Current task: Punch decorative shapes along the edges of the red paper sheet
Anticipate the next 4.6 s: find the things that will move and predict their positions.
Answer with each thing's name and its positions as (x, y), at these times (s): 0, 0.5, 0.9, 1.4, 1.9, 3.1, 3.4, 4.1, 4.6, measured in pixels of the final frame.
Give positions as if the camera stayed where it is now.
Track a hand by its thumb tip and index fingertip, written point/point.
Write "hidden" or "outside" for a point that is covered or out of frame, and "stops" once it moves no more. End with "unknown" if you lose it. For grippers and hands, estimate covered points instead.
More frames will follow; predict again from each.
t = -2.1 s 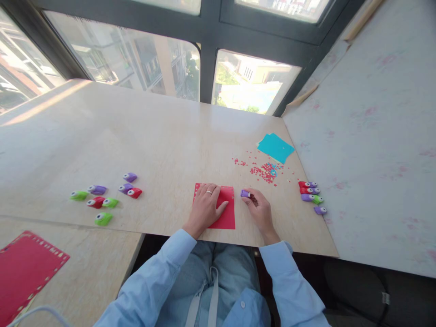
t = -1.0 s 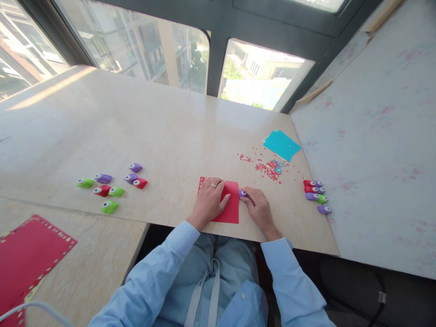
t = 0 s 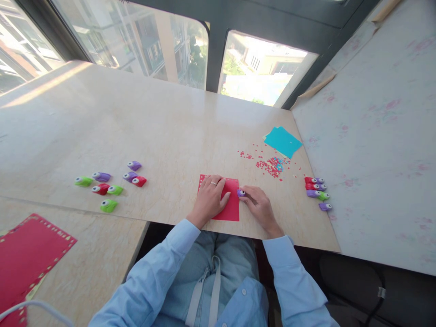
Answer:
purple craft punch: (241, 193) (239, 196) (239, 191) (238, 193) (237, 192) (237, 192) (237, 193) (239, 191) (266, 176)
right hand: (242, 197)/(239, 189) (248, 197)/(248, 185) (238, 195)/(238, 189) (239, 196)/(238, 189) (236, 191)/(245, 195) (239, 194)/(247, 200) (237, 195)/(245, 198) (241, 189)/(245, 195) (261, 179)/(262, 176)

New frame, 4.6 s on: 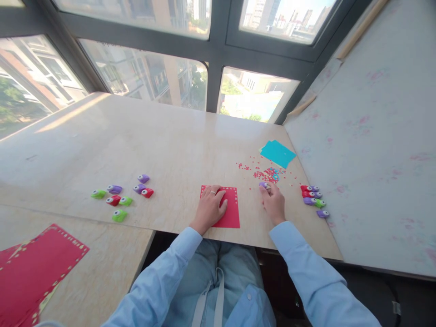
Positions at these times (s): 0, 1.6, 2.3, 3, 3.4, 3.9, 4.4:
purple craft punch: (264, 185) (256, 182) (203, 196) (146, 212) (141, 197) stops

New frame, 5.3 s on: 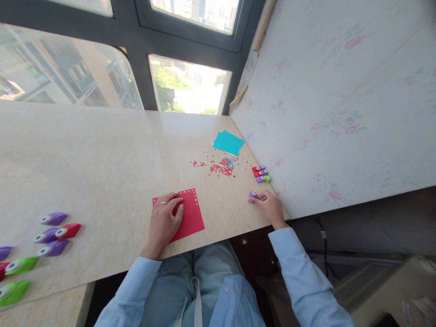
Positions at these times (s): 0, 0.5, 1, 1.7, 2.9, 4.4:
purple craft punch: (253, 195) (251, 194) (209, 203) (207, 203) (206, 207) (204, 208)
left hand: (181, 205)/(183, 201) (181, 205)/(183, 201) (196, 216)/(187, 195) (202, 223)/(192, 199) (202, 224)/(193, 198) (193, 211)/(192, 197)
right hand: (249, 199)/(259, 201) (250, 198)/(250, 190) (207, 207)/(207, 199) (204, 208)/(204, 199) (204, 211)/(202, 203) (204, 212)/(200, 204)

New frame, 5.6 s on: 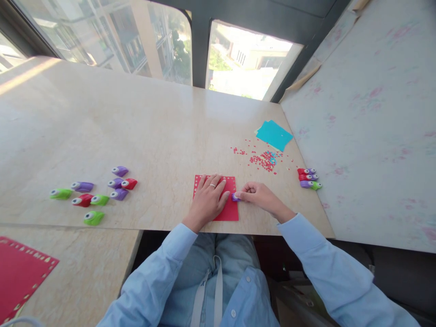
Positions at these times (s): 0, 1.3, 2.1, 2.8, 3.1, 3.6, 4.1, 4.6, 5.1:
red paper sheet: (215, 197) (215, 197) (215, 197) (215, 197) (215, 197) (215, 197) (215, 197) (217, 194) (223, 182)
left hand: (228, 193)/(227, 182) (228, 194)/(226, 183) (228, 194)/(226, 183) (227, 193)/(227, 184) (227, 192)/(227, 182) (227, 192)/(226, 182) (227, 193)/(227, 182) (201, 183)/(208, 178) (192, 205)/(194, 196)
right hand: (235, 195)/(242, 197) (236, 197)/(241, 201) (234, 196)/(238, 200) (234, 202)/(231, 191) (237, 200)/(233, 195) (237, 201)/(233, 195) (237, 202)/(230, 195) (237, 200)/(236, 188) (242, 197)/(233, 204)

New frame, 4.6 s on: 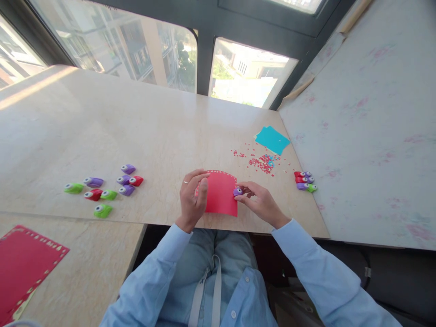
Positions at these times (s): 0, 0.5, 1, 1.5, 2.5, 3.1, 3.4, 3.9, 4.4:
red paper sheet: (218, 192) (224, 181) (216, 182) (218, 180) (214, 196) (209, 192) (209, 192) (211, 194) (214, 194)
purple craft punch: (238, 193) (235, 200) (233, 192) (235, 193) (236, 198) (241, 195) (248, 195) (253, 197) (248, 193)
left hand: (204, 180)/(210, 176) (194, 200)/(196, 193) (205, 200)/(201, 193) (195, 201)/(194, 195) (207, 201)/(188, 185) (200, 199)/(195, 195) (200, 199)/(196, 195) (204, 196)/(193, 186) (199, 200)/(187, 189)
right hand: (236, 198)/(235, 187) (241, 196)/(232, 202) (236, 197)/(239, 188) (236, 197)/(239, 187) (236, 203)/(236, 192) (242, 197)/(239, 191) (250, 197)/(246, 193) (254, 201)/(254, 193) (255, 200)/(254, 191)

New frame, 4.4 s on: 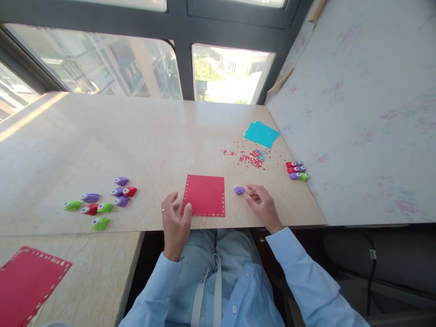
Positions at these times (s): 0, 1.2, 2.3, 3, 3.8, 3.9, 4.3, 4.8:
red paper sheet: (204, 195) (205, 196) (205, 199) (216, 201) (208, 193) stops
purple craft punch: (239, 190) (243, 192) (248, 188) (256, 186) (254, 187) (251, 187) (243, 192) (218, 196)
left hand: (189, 203)/(178, 193) (228, 221)/(220, 197) (212, 225)/(225, 211) (200, 196)/(199, 193) (229, 207)/(224, 196) (241, 207)/(232, 194) (249, 196)/(245, 190) (219, 187)/(225, 186)
right hand: (247, 196)/(246, 187) (245, 196)/(243, 191) (248, 193)/(249, 187) (256, 189)/(258, 186) (254, 190)/(257, 186) (251, 192)/(254, 186) (247, 198)/(245, 190) (248, 196)/(246, 194)

